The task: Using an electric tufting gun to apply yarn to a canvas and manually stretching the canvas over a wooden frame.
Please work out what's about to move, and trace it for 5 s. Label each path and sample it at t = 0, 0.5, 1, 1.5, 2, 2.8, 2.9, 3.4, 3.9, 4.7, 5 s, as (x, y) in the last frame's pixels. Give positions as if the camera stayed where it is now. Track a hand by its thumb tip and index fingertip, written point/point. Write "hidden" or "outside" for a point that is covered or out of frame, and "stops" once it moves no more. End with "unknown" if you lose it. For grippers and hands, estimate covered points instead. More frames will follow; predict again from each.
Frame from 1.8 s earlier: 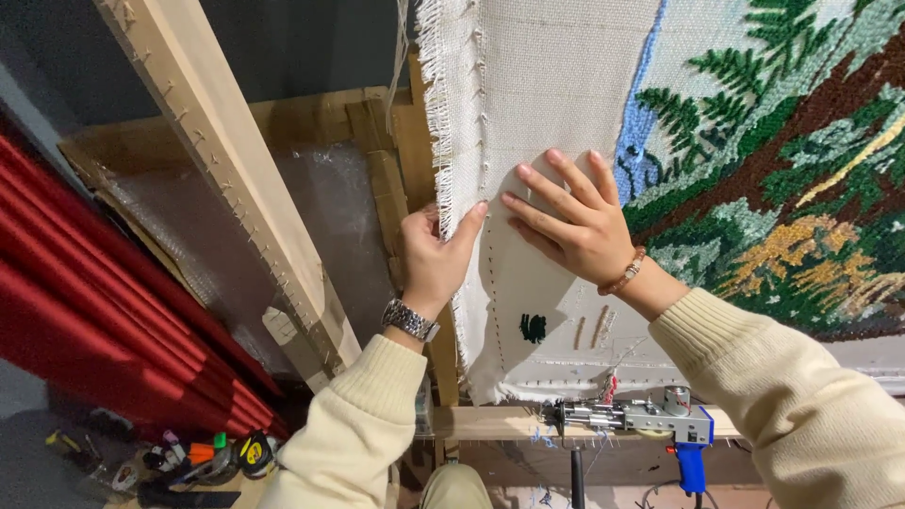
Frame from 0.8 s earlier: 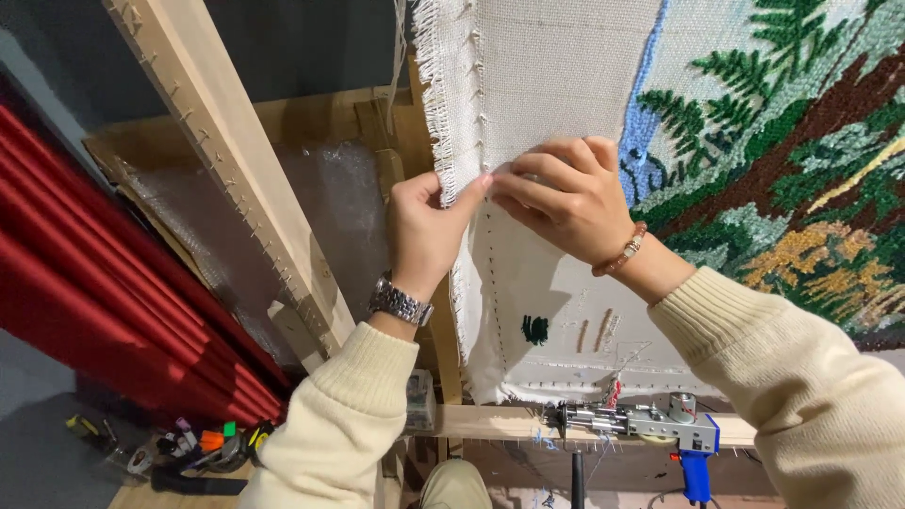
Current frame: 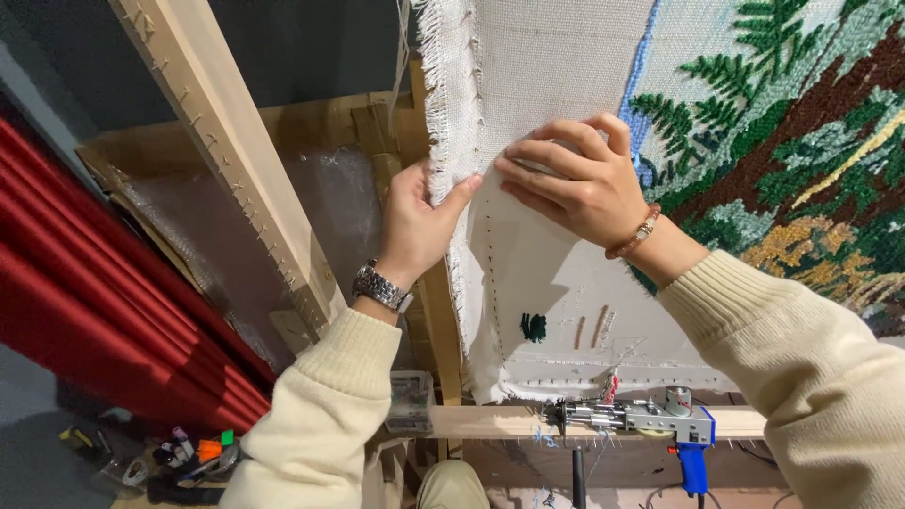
white canvas with tufted bird design: (667, 187) (657, 180) (639, 180) (645, 181) (650, 178) (656, 182) (655, 179) (652, 177) (667, 178) (675, 179) (682, 175)
left hand: (488, 168)/(465, 193) (471, 172)/(448, 198) (470, 176)/(451, 193) (473, 131)/(437, 169) (468, 133)/(436, 164) (459, 133)/(425, 168) (454, 135)/(429, 166) (459, 135)/(443, 159) (476, 118)/(452, 142) (494, 108)/(475, 117) (494, 108)/(482, 109)
right hand: (502, 178)/(498, 168) (505, 182)/(497, 175) (489, 166)/(495, 169) (493, 169)/(494, 170) (508, 181)/(497, 163) (505, 189)/(483, 161) (503, 191)/(480, 162) (512, 193)/(491, 153) (505, 189)/(498, 147) stops

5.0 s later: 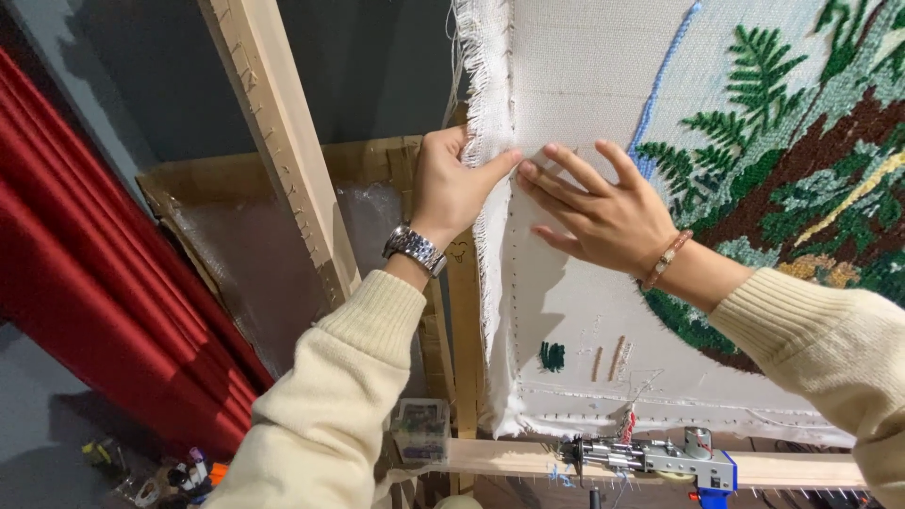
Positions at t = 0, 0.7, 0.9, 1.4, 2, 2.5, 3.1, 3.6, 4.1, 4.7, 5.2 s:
white canvas with tufted bird design: (687, 212) (678, 220) (682, 224) (681, 216) (681, 213) (694, 216) (681, 217) (696, 212) (705, 211) (702, 203) (699, 205)
left hand: (517, 151)/(506, 152) (510, 155)/(489, 176) (507, 152)/(487, 178) (497, 151)/(475, 180) (496, 142)/(483, 158) (502, 132)/(474, 157) (497, 124)/(477, 150) (487, 127)/(467, 147) (495, 107)/(474, 129) (487, 106)/(472, 123) (501, 99)/(450, 117)
right hand: (529, 220)/(520, 182) (527, 216)/(518, 180) (529, 218)/(518, 178) (523, 215)/(513, 175) (526, 206)/(515, 167) (524, 208)/(519, 165) (523, 211)/(517, 166) (520, 197)/(511, 146) (519, 199)/(508, 148) (525, 200)/(510, 149) (510, 202)/(508, 137)

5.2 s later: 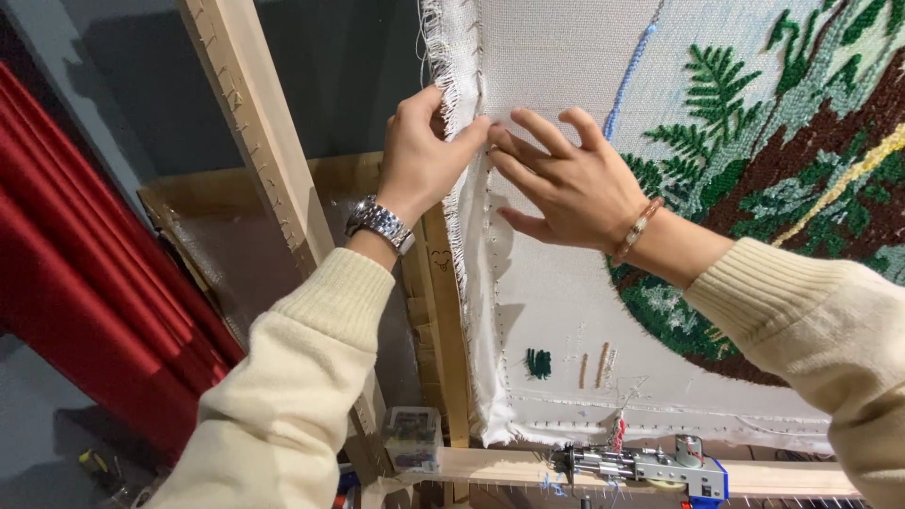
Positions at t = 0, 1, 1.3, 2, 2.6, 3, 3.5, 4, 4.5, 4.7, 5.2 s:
white canvas with tufted bird design: (673, 215) (684, 213) (684, 209) (710, 214) (723, 217) (725, 213) (724, 209) (720, 208) (720, 202) (720, 203) (728, 222)
left hand: (485, 117)/(436, 135) (483, 102)/(433, 121) (472, 109)/(462, 119) (486, 107)/(470, 121) (503, 88)/(452, 106) (486, 96)/(472, 105) (485, 100)/(478, 102) (481, 97)/(469, 96) (483, 65)/(464, 60) (489, 64)/(473, 58) (479, 111)/(460, 60)
right hand: (496, 214)/(493, 152) (497, 212)/(487, 130) (505, 196)/(495, 142) (512, 180)/(501, 135) (522, 166)/(517, 133) (524, 156)/(529, 137) (530, 158)/(531, 138) (519, 161)/(524, 138) (510, 135)/(514, 113) (512, 128)/(516, 108) (535, 180)/(536, 110)

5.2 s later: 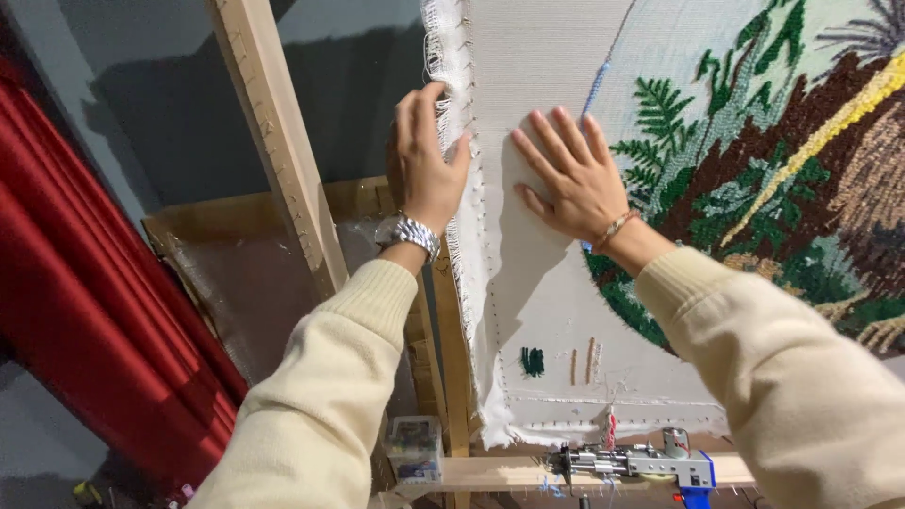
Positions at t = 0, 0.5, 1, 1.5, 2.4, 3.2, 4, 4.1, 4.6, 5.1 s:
left hand: (464, 132)/(447, 89) (544, 209)/(559, 159) (536, 213)/(561, 166) (543, 238)/(569, 202) (547, 239)/(569, 195) (455, 64)/(444, 71) (459, 52)/(408, 72) (456, 52)/(409, 70) (483, 57)/(450, 82) (469, 58)/(466, 56)
right hand: (515, 190)/(513, 130) (558, 239)/(583, 187) (563, 234)/(585, 183) (590, 203)/(593, 203) (599, 206)/(596, 208) (480, 129)/(472, 74) (479, 129)/(459, 72) (480, 128)/(458, 74) (497, 135)/(474, 79) (501, 138)/(471, 80)

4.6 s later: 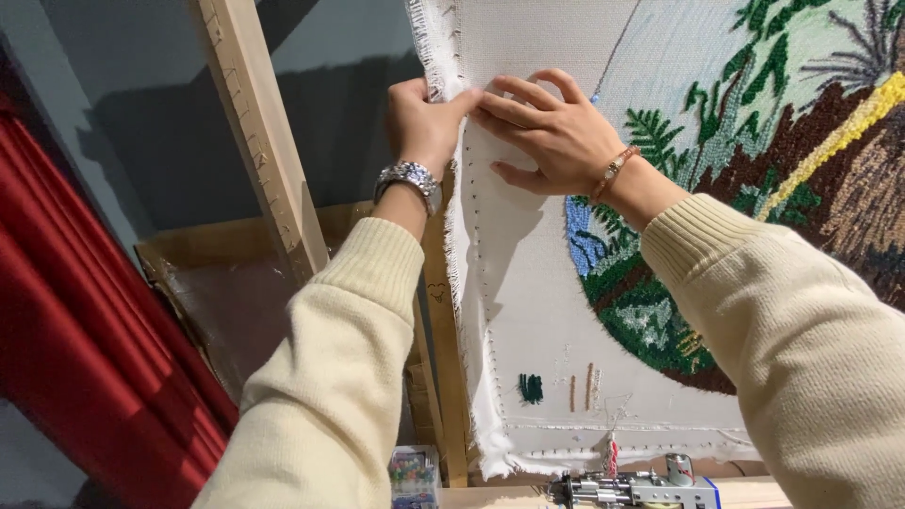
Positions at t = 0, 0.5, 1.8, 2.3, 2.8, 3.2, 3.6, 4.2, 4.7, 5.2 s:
left hand: (481, 91)/(450, 115) (468, 92)/(465, 90) (490, 59)/(448, 90) (458, 62)/(414, 79) (469, 63)/(458, 79) (459, 66)/(457, 66) (456, 67)/(444, 75) (452, 39)/(427, 59) (464, 46)/(447, 57) (455, 48)/(430, 29)
right hand: (496, 165)/(474, 113) (500, 168)/(470, 114) (495, 144)/(477, 86) (499, 138)/(479, 72) (502, 147)/(473, 78) (500, 149)/(468, 80) (486, 149)/(466, 97) (484, 104)/(469, 62) (489, 111)/(470, 59) (490, 119)/(462, 59)

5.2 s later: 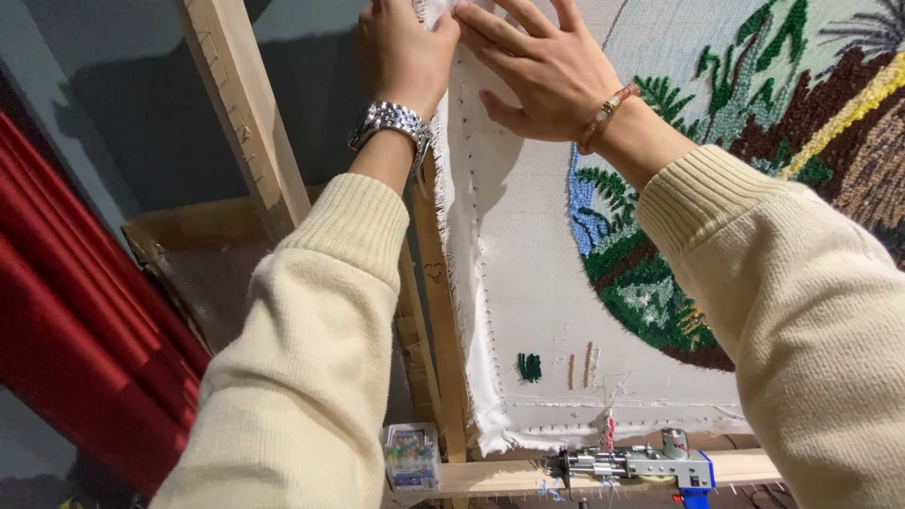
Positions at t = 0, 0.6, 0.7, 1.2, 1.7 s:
white canvas with tufted bird design: (667, 215) (712, 231) stops
left hand: (446, 15)/outside (554, 95)/(571, 29) (563, 124)/(577, 54) (468, 203)/(414, 154) (472, 383)/(435, 350)
right hand: (485, 95)/(455, 27) (533, 151)/(544, 85) (542, 180)/(559, 117) (595, 257)/(610, 205) (641, 398)/(643, 379)

